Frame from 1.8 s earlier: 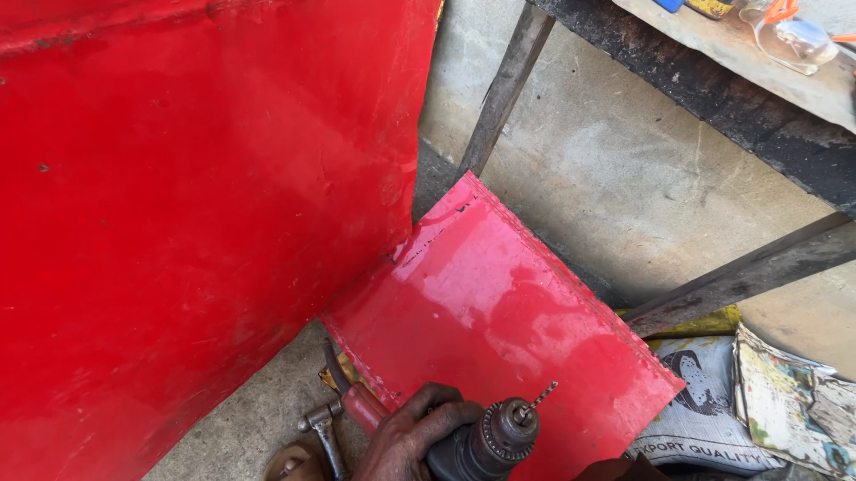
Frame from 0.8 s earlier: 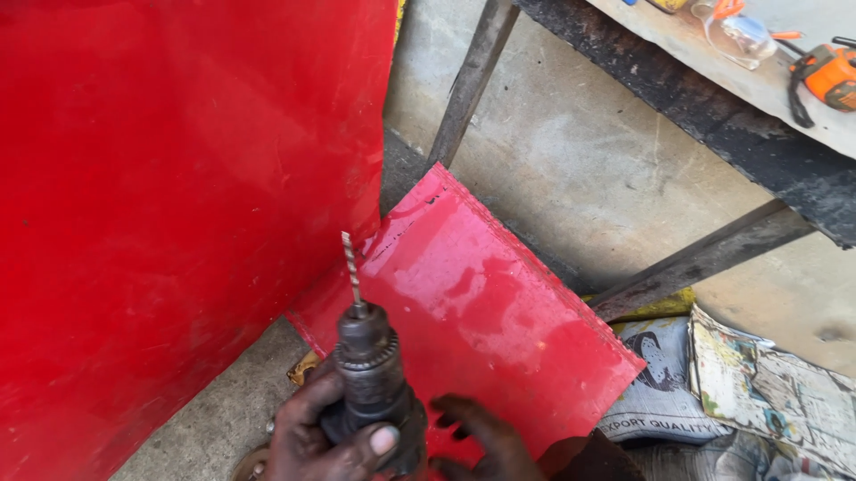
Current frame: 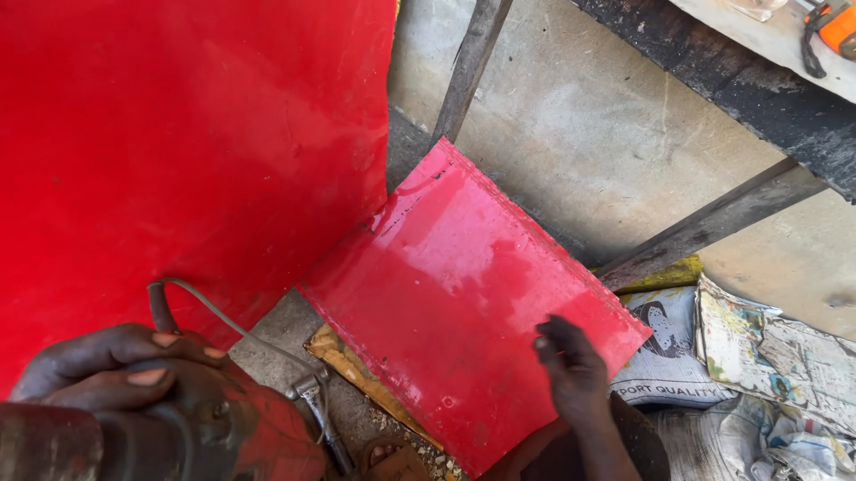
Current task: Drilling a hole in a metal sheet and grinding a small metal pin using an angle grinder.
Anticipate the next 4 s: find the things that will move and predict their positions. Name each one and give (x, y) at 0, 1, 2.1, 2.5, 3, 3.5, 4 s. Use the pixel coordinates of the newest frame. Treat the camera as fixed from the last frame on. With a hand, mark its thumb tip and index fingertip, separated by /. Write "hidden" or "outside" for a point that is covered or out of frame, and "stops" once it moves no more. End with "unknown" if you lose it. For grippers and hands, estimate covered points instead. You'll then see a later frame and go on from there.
red electric drill: (187, 434) (288, 369) (204, 394) (195, 406) (562, 386) (564, 387) (213, 414)
thin metal drill bit: hidden (97, 179) outside (74, 263) hidden hidden hidden
left hand: (155, 378)/(175, 366) (258, 387)/(262, 315) (185, 418)/(174, 356) (189, 415)/(177, 363) (608, 312)/(619, 313) (574, 327)/(577, 295) (191, 398)/(179, 354)
right hand: (538, 350)/(548, 322) (681, 335)/(699, 312) (644, 332)/(650, 316) (502, 346)/(501, 316) unknown

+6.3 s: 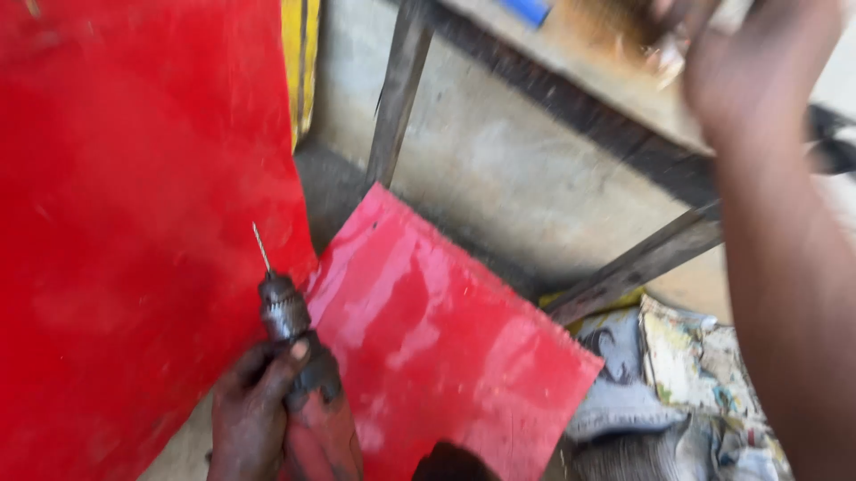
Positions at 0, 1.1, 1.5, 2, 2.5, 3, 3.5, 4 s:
red electric drill: (310, 387) (363, 414) (368, 395) (381, 399) (378, 435) (376, 431) (349, 446) (326, 471)
thin metal drill bit: (262, 247) (310, 290) (328, 279) (350, 290) (345, 321) (341, 316) (359, 312) (292, 337)
yellow and black tin of rivets: (618, 27) outside outside outside stops
T-shaped chuck key: hidden outside outside outside (441, 376) (412, 395) (430, 412) (367, 424)
left hand: (296, 355)/(305, 351) (363, 404)/(347, 381) (367, 384)/(355, 363) (382, 397)/(371, 372) (377, 433)/(370, 397) (375, 427)/(368, 388) (378, 471)/(355, 410) (347, 480)/(326, 427)
right hand: outside outside outside outside (440, 363)/(423, 342) (415, 361)/(387, 363) (424, 381)/(402, 372) (361, 411)/(338, 379)

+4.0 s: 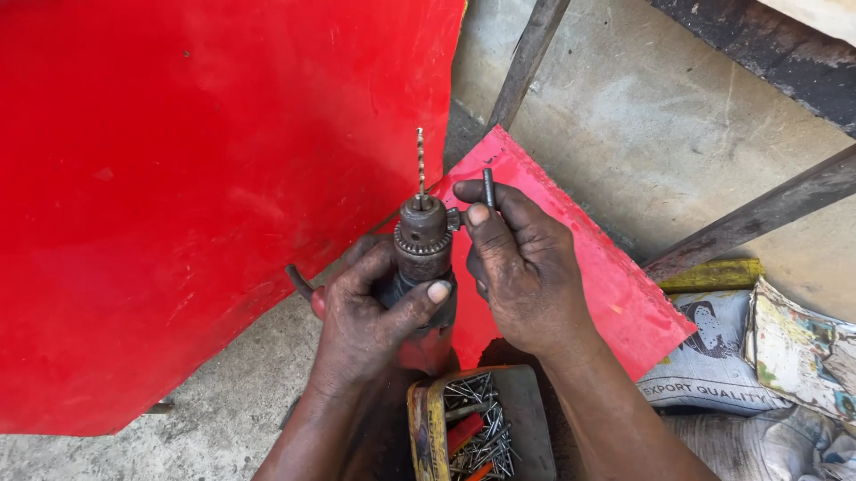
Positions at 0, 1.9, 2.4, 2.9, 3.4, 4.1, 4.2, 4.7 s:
red electric drill: (424, 287) (361, 307) (373, 321) (422, 313) (416, 308) (432, 359) (440, 384) (464, 415)
thin metal drill bit: (421, 163) (261, 200) (276, 257) (410, 206) (422, 191) (451, 183) (454, 201) (519, 245)
yellow and black tin of rivets: (477, 428) outside (850, 0) outside stops
T-shaped chuck key: (481, 218) (398, 254) (405, 282) (486, 264) (486, 245) (510, 259) (520, 278) (543, 312)
left hand: (442, 295)/(429, 256) (354, 258)/(344, 230) (361, 298)/(352, 266) (457, 266)/(452, 248) (464, 232)/(453, 246) (488, 245)/(481, 251) (488, 264)/(492, 276) (509, 282)/(522, 313)
right hand: (475, 213)/(456, 195) outside outside (725, 128)/(716, 97) (795, 259)/(791, 180) (598, 279)/(587, 208) (601, 289)/(577, 239) (536, 331)/(529, 310)

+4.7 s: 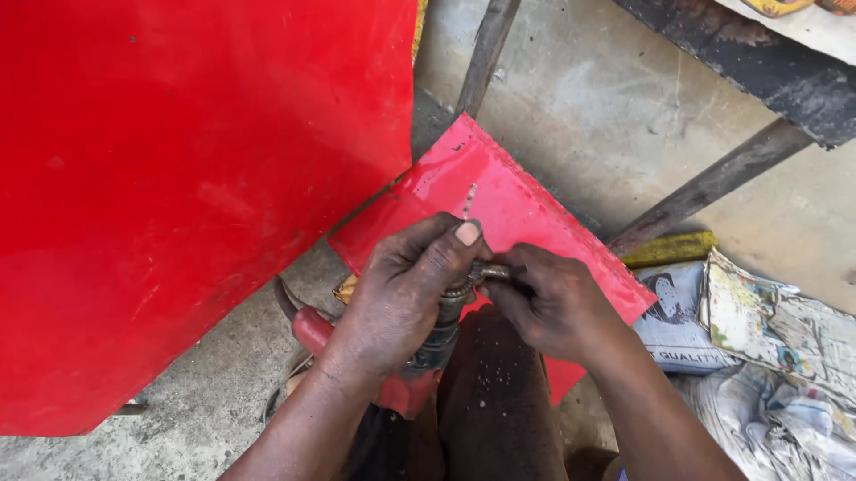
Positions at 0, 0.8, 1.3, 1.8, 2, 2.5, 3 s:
thin metal drill bit: (469, 202) (495, 224) (463, 211) (461, 197) (469, 211) (457, 206) (490, 225)
T-shaped chuck key: (500, 271) (512, 287) (499, 290) (504, 280) (506, 279) (557, 295) (535, 234)
left hand: (461, 234)/(475, 263) (481, 253)/(498, 275) (448, 240)/(469, 271) (445, 229)/(466, 262) (452, 239)/(473, 274) (441, 235)/(464, 266) (475, 257)/(492, 276)
right hand: (496, 290)/(489, 271) (516, 292)/(503, 267) (481, 337)/(482, 331) (551, 230)/(489, 302) (485, 309)/(479, 294) (526, 275)/(524, 250) (527, 255)/(508, 215)

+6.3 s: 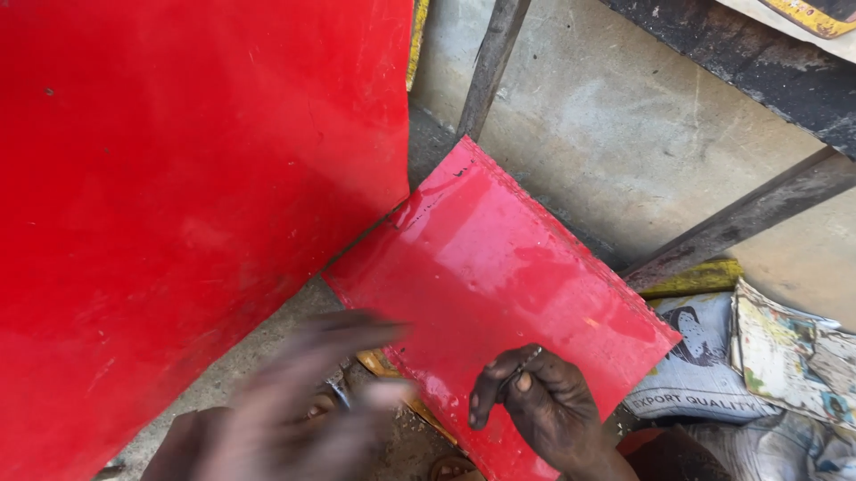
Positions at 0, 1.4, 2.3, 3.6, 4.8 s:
thin metal drill bit: (530, 359) (521, 383) (515, 386) (513, 392) (509, 391)
left hand: (371, 403)/(368, 349) (512, 406)/(516, 373) (517, 410)/(504, 383) (508, 408)/(504, 389) (501, 407)/(504, 389)
right hand: (519, 381)/(493, 372) (519, 428)/(510, 416) (509, 417)/(504, 397) (497, 415)/(504, 400) (500, 409)/(501, 399)

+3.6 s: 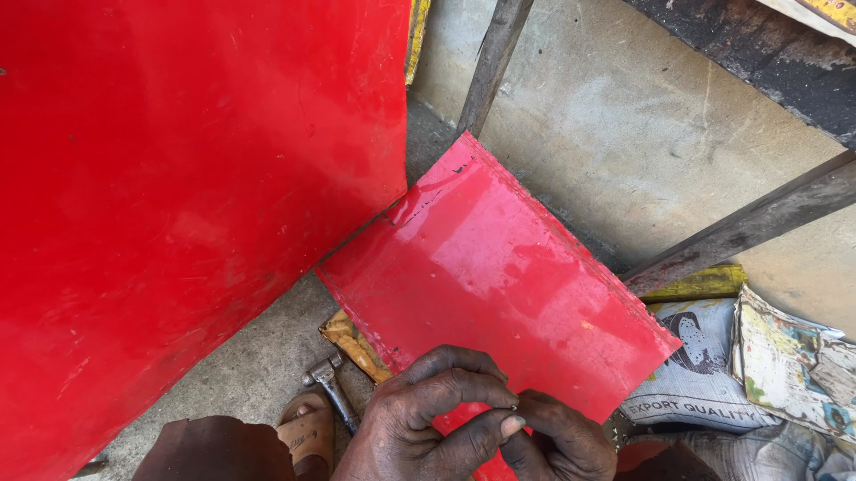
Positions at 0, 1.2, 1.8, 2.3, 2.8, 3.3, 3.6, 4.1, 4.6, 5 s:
thin metal drill bit: (516, 410) (512, 408) (506, 400) (492, 402) (518, 404) (514, 419) (514, 416) (516, 423) (510, 422) (508, 429)
left hand: (510, 431)/(506, 410) (502, 429)/(506, 410) (495, 423)/(503, 406) (483, 418)/(482, 377) (468, 394)/(475, 377) (501, 446)/(503, 426) (499, 443)/(502, 423) (499, 446)/(499, 426) (500, 443)/(503, 425) (490, 441)/(499, 425)
right hand: (498, 431)/(506, 416) (501, 425)/(502, 415) (502, 419)/(507, 407) (500, 418)/(504, 403) (525, 428)/(518, 414) (515, 439)/(504, 438) (512, 445)/(493, 437) (514, 445)/(503, 451) (517, 452)/(501, 450) (515, 455)/(501, 448)

